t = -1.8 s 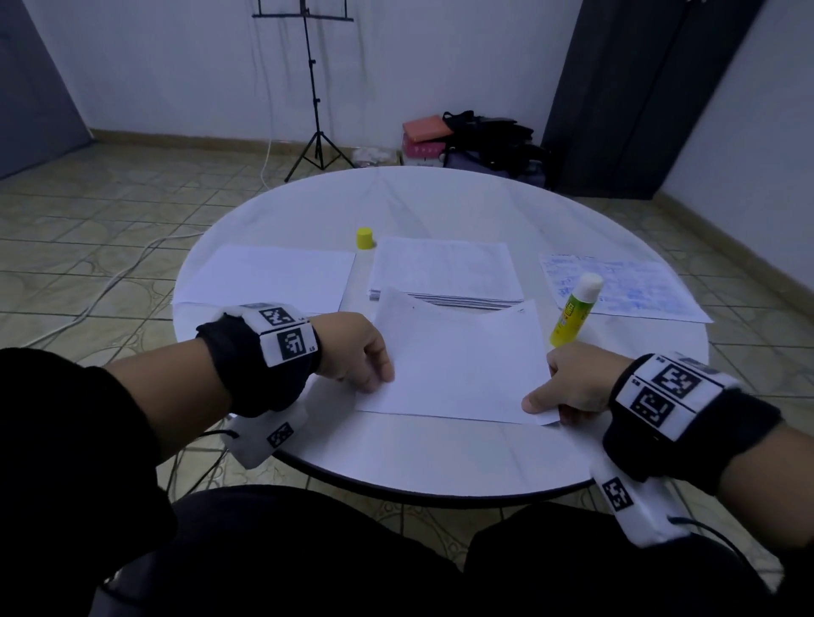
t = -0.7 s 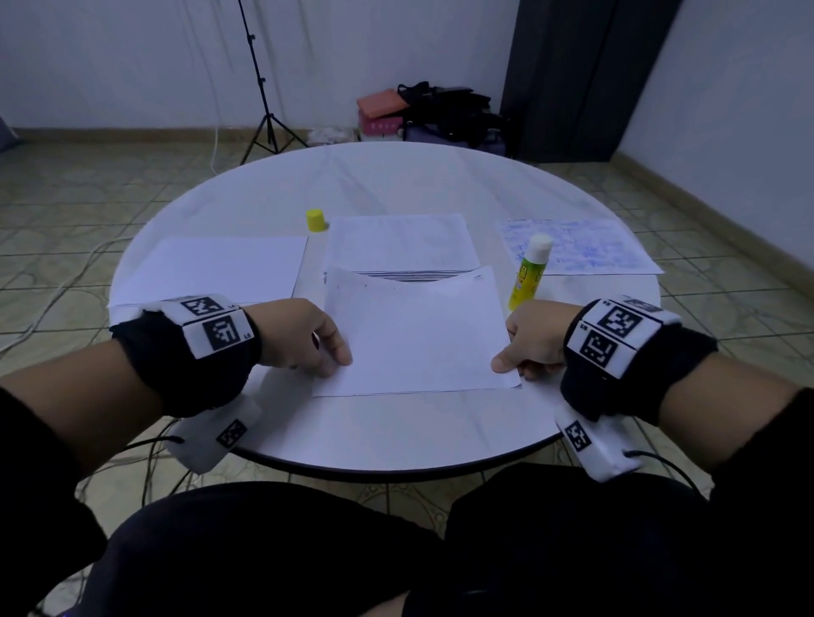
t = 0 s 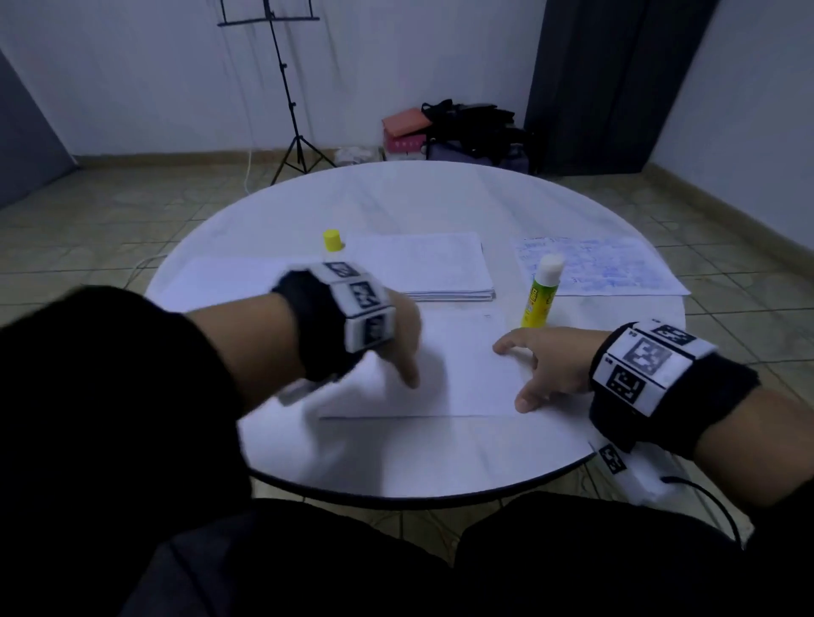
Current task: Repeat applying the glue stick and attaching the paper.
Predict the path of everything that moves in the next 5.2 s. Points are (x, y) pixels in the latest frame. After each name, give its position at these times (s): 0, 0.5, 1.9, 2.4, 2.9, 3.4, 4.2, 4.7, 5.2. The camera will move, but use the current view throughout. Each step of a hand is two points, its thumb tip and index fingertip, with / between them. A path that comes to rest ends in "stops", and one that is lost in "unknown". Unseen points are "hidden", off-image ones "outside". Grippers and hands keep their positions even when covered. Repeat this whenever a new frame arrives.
white paper sheet: (439, 365) (423, 361) (400, 384) (383, 292) (391, 241) (402, 240) (508, 229) stops
left hand: (424, 380)/(403, 348) (362, 413)/(381, 339) (347, 389)/(352, 302) (312, 311)/(327, 280) (382, 316)/(346, 279) (374, 315)/(353, 276) (519, 266)/(503, 233) unknown
right hand: (513, 407)/(492, 346) (516, 407)/(495, 347) (517, 443)/(467, 334) (454, 313)/(457, 306) (432, 304)/(472, 231) (448, 299)/(458, 282) (605, 291)/(599, 290) (594, 294)/(589, 286) (586, 313)/(575, 301)

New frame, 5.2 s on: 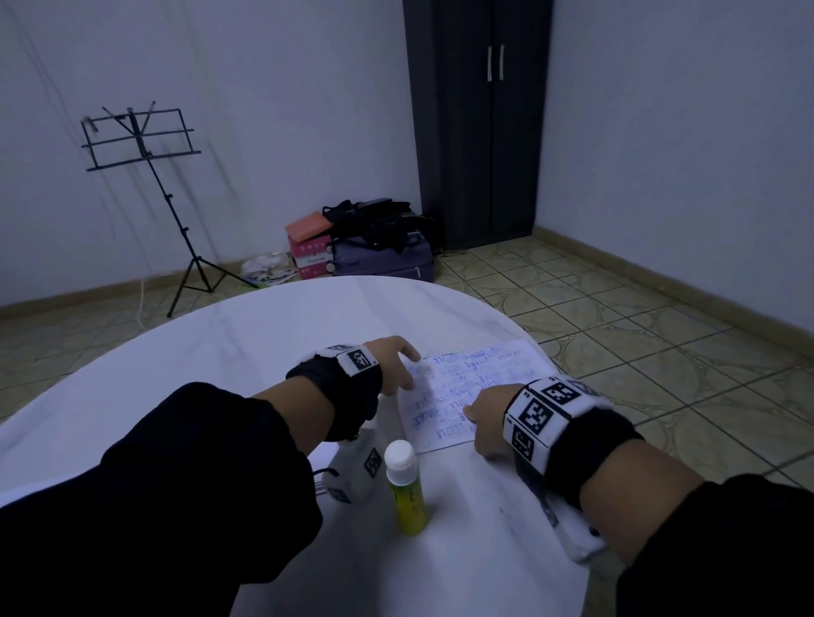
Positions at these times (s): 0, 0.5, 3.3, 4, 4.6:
paper with blue writing: (473, 391) (470, 390) (390, 369) outside outside
yellow glue stick: (406, 487) (406, 487) (406, 487) (398, 495) (159, 539)
left hand: (414, 384)/(416, 360) (435, 391)/(439, 381) (320, 390)/(345, 365) outside/(154, 616) outside
right hand: (488, 450)/(476, 429) (479, 437)/(475, 418) (534, 400)/(558, 392) (397, 518)/(389, 479) (164, 535)/(191, 508)

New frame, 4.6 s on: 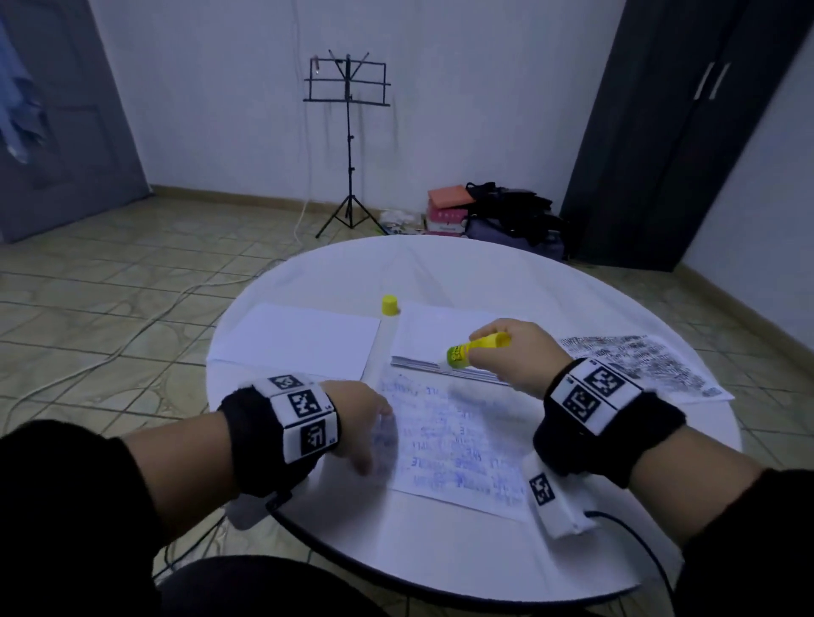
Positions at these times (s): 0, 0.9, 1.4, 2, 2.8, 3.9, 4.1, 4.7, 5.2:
yellow glue stick: (476, 349) (521, 374) (392, 392) (523, 448) (565, 438) (596, 388) stops
left hand: (373, 466)/(387, 417) (374, 469)/(372, 426) (374, 492)/(384, 407) (368, 479)/(414, 391) (371, 485)/(440, 397) (316, 387)/(330, 342) (272, 339)/(269, 313) unknown
right hand: (461, 352)/(468, 347) (508, 367)/(536, 377) (369, 385)/(394, 399) (507, 446)/(517, 445) (547, 425)/(560, 442) (449, 427)/(463, 422) (367, 359)/(374, 365) (335, 354)/(367, 334) (334, 355)/(370, 338)

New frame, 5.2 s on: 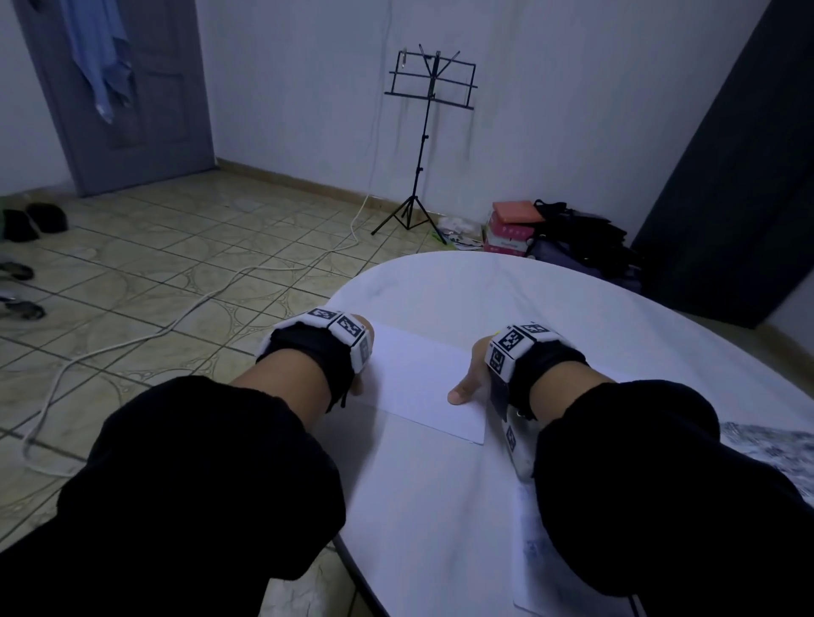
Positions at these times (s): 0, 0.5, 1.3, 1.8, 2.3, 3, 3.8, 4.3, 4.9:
white paper sheet: (417, 379) (414, 371) (415, 357) (515, 338) (789, 447) (755, 537) (695, 597) (701, 605) (706, 607)
left hand: (366, 399)/(340, 368) (356, 398)/(341, 355) (443, 448)/(429, 413) (413, 405)/(406, 393) (552, 373)/(500, 373) (570, 504)/(526, 393) (531, 569)/(545, 550) (535, 572)/(546, 550) (540, 573)/(544, 546)
right hand: (446, 400)/(488, 386) (427, 389)/(450, 386) (450, 378)/(454, 382) (552, 354)/(545, 364) (747, 461)/(713, 455) (794, 604)/(778, 552) outside outside outside

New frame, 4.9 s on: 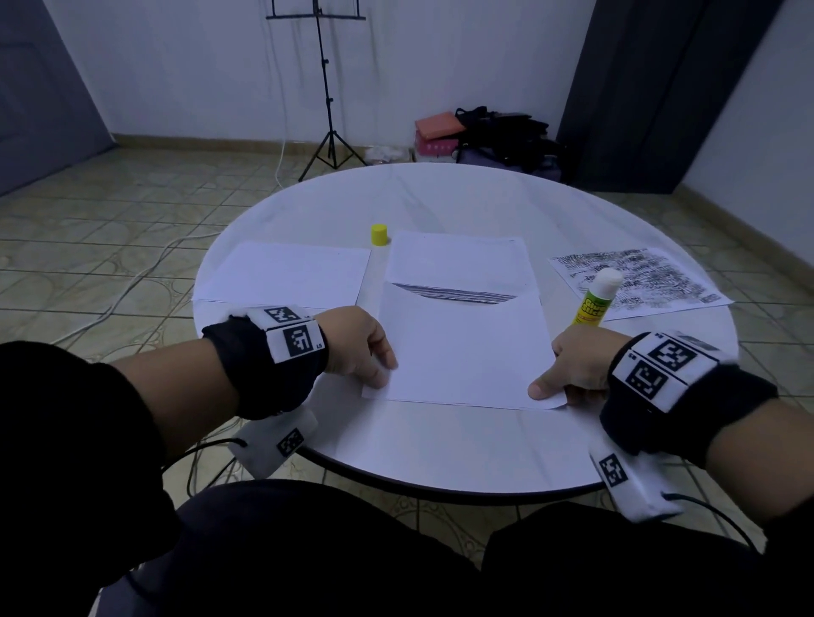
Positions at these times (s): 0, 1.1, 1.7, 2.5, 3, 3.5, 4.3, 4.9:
white paper sheet: (463, 349) (462, 350) (462, 354) (469, 357) (429, 371) (461, 368) (453, 367) (438, 281)
left hand: (387, 377)/(394, 362) (387, 377)/(396, 360) (378, 382)/(370, 375) (420, 396)/(415, 317) (386, 421)/(379, 329) (378, 415)/(385, 330) (392, 366)/(394, 310) (366, 298)/(380, 270)
right hand: (531, 395)/(560, 384) (529, 396)/(557, 379) (557, 411)/(532, 343) (552, 408)/(550, 361) (440, 411)/(398, 364) (550, 419)/(512, 341) (557, 417)/(525, 365) (485, 320)/(504, 288)

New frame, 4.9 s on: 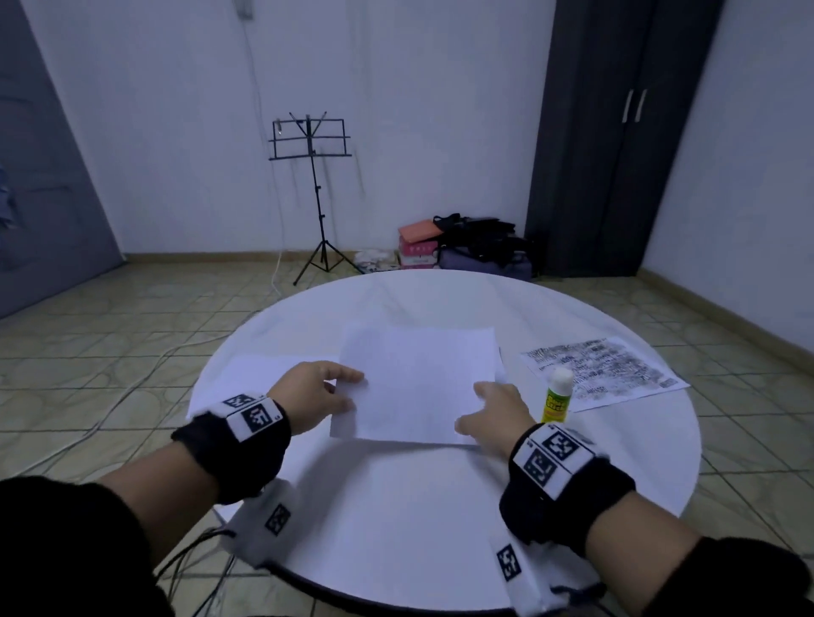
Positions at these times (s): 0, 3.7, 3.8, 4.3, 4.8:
white paper sheet: (415, 385) (476, 379) stops
paper with black writing: (603, 371) (599, 357) (597, 356) (594, 357) (606, 360)
left hand: (350, 406)/(362, 379) (550, 356)/(544, 359) (543, 363)/(540, 367) (560, 365)/(555, 312) (546, 374)/(555, 368)
right hand: (460, 420)/(476, 387) (574, 405)/(565, 389) (577, 407)/(570, 386) (578, 407)/(587, 396) (603, 414)/(597, 398)

